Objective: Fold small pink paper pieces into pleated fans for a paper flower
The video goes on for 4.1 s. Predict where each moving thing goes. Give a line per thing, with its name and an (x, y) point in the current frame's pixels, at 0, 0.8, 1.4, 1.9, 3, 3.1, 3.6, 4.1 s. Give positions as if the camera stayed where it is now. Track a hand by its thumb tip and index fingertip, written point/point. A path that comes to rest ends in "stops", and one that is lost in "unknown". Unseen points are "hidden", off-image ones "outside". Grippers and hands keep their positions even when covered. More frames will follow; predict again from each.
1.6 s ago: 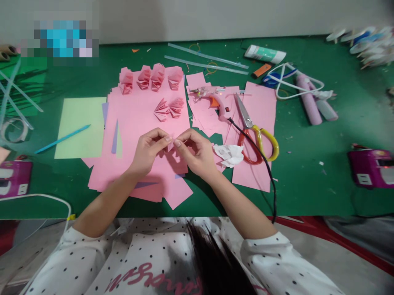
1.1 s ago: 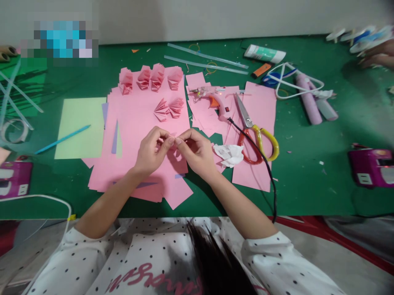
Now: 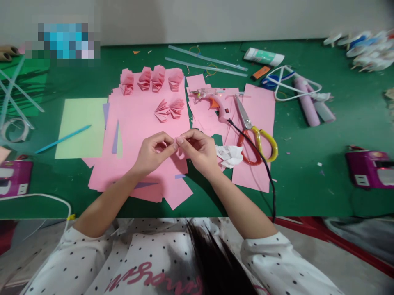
small folded pink paper piece: (177, 144) (174, 144) (173, 146) (173, 143) (173, 142) (173, 142) (172, 142) (170, 140)
left hand: (183, 144)/(173, 151) (178, 143)/(169, 150) (176, 142)/(170, 149) (177, 142)/(171, 138) (175, 141)/(171, 142) (175, 141)/(170, 143) (174, 140)/(167, 143) (170, 138)/(161, 142)
right hand: (174, 140)/(179, 145) (173, 142)/(178, 146) (173, 144)/(174, 143) (172, 146)/(170, 134) (176, 140)/(173, 137) (176, 140)/(173, 137) (173, 141)/(170, 139) (171, 141)/(171, 144)

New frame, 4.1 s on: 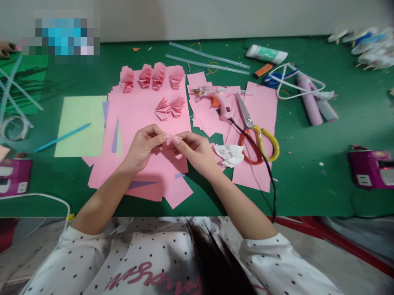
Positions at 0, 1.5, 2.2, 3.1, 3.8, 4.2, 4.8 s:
small folded pink paper piece: (170, 138) (172, 142) (173, 143) (170, 144) (173, 146) stops
left hand: (171, 137)/(161, 141) (175, 141)/(166, 143) (174, 144)/(168, 150) (170, 144)/(165, 150) (178, 146)/(168, 155) (176, 148)/(166, 156) (177, 150)/(171, 158)
right hand: (171, 140)/(171, 143) (169, 143)/(174, 145) (171, 146)/(176, 148) (171, 141)/(174, 149) (173, 140)/(176, 148) (171, 141)/(175, 151) (172, 142)/(176, 155)

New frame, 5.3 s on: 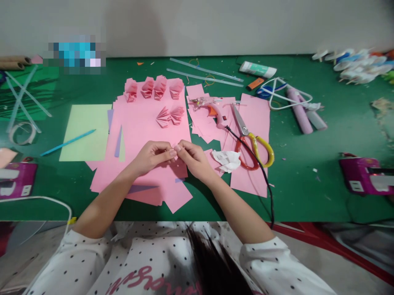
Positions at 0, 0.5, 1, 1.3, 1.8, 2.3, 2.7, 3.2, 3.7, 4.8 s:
small folded pink paper piece: (175, 152) (175, 150) (175, 150) (174, 149) (174, 148) (151, 125) (161, 122) (163, 121) hidden hidden
left hand: (180, 154)/(171, 162) (181, 156)/(172, 163) (180, 154)/(173, 162) (180, 152)/(171, 162) (175, 145)/(167, 156) (149, 123)/(152, 121) (169, 139)/(169, 131) (171, 140)/(169, 126) (173, 144)/(179, 136) (178, 144)/(172, 145)
right hand: (174, 146)/(180, 159) (175, 144)/(180, 155) (176, 144)/(180, 155) (177, 143)/(180, 154) (178, 142)/(182, 153) (185, 138)/(187, 148) (179, 141)/(180, 149) (183, 138)/(182, 146) (176, 141)/(178, 136) (175, 144)/(174, 148)

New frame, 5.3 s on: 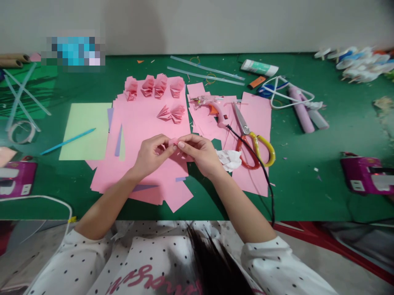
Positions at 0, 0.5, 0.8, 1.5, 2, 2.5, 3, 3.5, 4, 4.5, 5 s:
left hand: (177, 145)/(170, 152) (180, 145)/(171, 154) (179, 142)/(176, 151) (182, 144)/(176, 151) (181, 145)/(177, 150) (182, 147)/(177, 151) (179, 145)/(174, 142) (183, 149)/(172, 143) (182, 147)/(172, 149) (178, 144)/(168, 147) (180, 146)/(172, 150)
right hand: (177, 143)/(176, 144) (177, 145)/(179, 146) (179, 142)/(181, 143) (179, 141)/(180, 142) (176, 143)/(180, 143) (176, 143)/(180, 145) (181, 136)/(181, 145) (178, 142)/(179, 146) (177, 141)/(178, 144) (185, 134)/(179, 148) (178, 142)/(182, 149)

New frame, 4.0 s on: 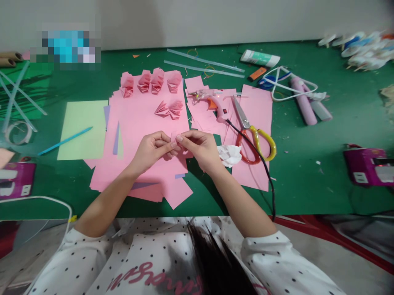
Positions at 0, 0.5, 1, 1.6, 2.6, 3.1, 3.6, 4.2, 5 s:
small pink paper square: (175, 140) (174, 139) (174, 141) (174, 143) (168, 141) (168, 144) (169, 148) (172, 147) (172, 142)
left hand: (180, 143)/(170, 146) (176, 141)/(166, 144) (178, 143)/(170, 147) (178, 143)/(170, 147) (170, 134)/(164, 142) (171, 137)/(163, 143) (172, 140)/(164, 146) (175, 142)/(166, 152) (173, 137)/(167, 145)
right hand: (175, 138)/(176, 141) (182, 130)/(178, 145) (175, 138)/(181, 145) (171, 142)/(178, 145) (168, 146)/(168, 140) (167, 149)/(169, 144) (166, 153)/(170, 148) (169, 148)/(179, 144) (174, 141)/(174, 138)

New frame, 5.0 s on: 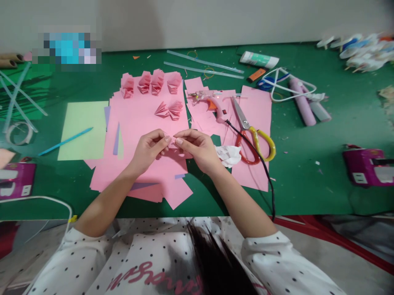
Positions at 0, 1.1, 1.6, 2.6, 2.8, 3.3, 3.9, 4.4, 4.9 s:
right hand: (174, 141)/(174, 139) (172, 143)/(175, 143) (172, 142)/(176, 144) (173, 141)/(176, 144) (180, 133)/(179, 145) (173, 141)/(179, 147) (178, 137)/(180, 148) (177, 137)/(179, 146) (171, 146)/(175, 143)

